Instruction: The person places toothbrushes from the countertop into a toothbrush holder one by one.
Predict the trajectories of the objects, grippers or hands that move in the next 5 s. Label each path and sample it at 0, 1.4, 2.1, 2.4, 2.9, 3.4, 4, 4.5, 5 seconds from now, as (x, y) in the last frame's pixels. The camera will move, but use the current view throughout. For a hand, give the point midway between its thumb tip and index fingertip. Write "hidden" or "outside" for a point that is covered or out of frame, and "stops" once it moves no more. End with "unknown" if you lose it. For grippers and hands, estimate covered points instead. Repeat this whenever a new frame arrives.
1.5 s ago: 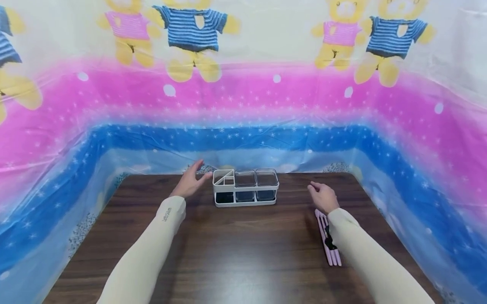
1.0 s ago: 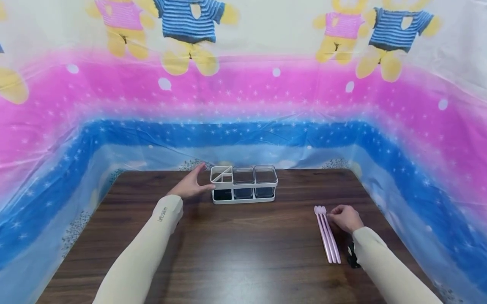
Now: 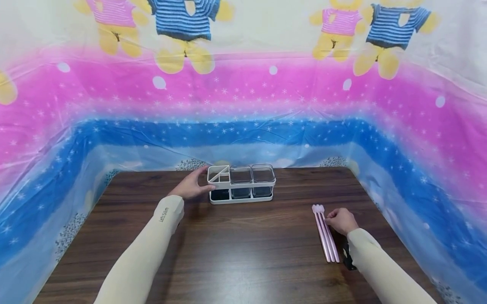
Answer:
pink toothbrush: (330, 233) (330, 233) (323, 195) (287, 171) (244, 155) (226, 159) (226, 174) (223, 179) (221, 180)
right hand: (319, 217) (318, 220) (315, 183) (282, 163) (240, 150) (222, 155) (220, 168) (217, 173) (215, 175)

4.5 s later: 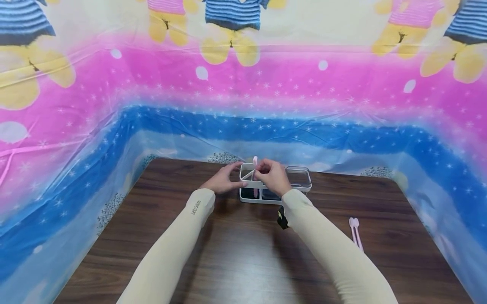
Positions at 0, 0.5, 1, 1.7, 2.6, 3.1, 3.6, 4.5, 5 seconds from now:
pink toothbrush: (359, 238) (359, 238) (359, 238) (359, 238) (359, 238) (359, 238) (359, 238) (389, 257) (385, 223)
right hand: (250, 171) (248, 173) (273, 171) (323, 180) (353, 218) (349, 225) (348, 226) (354, 225) (357, 196)

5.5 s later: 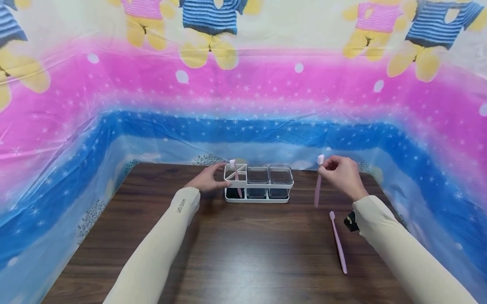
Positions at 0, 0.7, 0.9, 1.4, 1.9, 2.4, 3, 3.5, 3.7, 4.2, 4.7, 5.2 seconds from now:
pink toothbrush: (319, 182) (273, 164) (261, 158) (248, 158) (241, 174) (241, 178) stops
right hand: (314, 169) (271, 154) (260, 151) (245, 150) (237, 161) (236, 170) (245, 173) (283, 171) (298, 176) (321, 195) (327, 207) (327, 216)

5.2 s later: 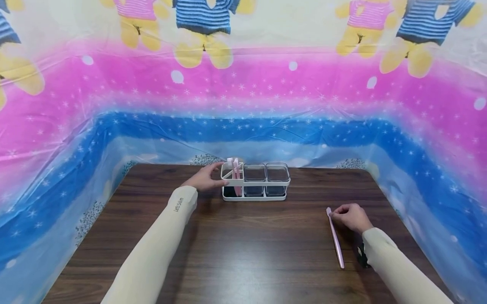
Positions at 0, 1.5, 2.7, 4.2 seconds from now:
pink toothbrush: (336, 238) (337, 237) (298, 166) (239, 164)
right hand: (324, 212) (325, 217) (293, 154) (237, 153)

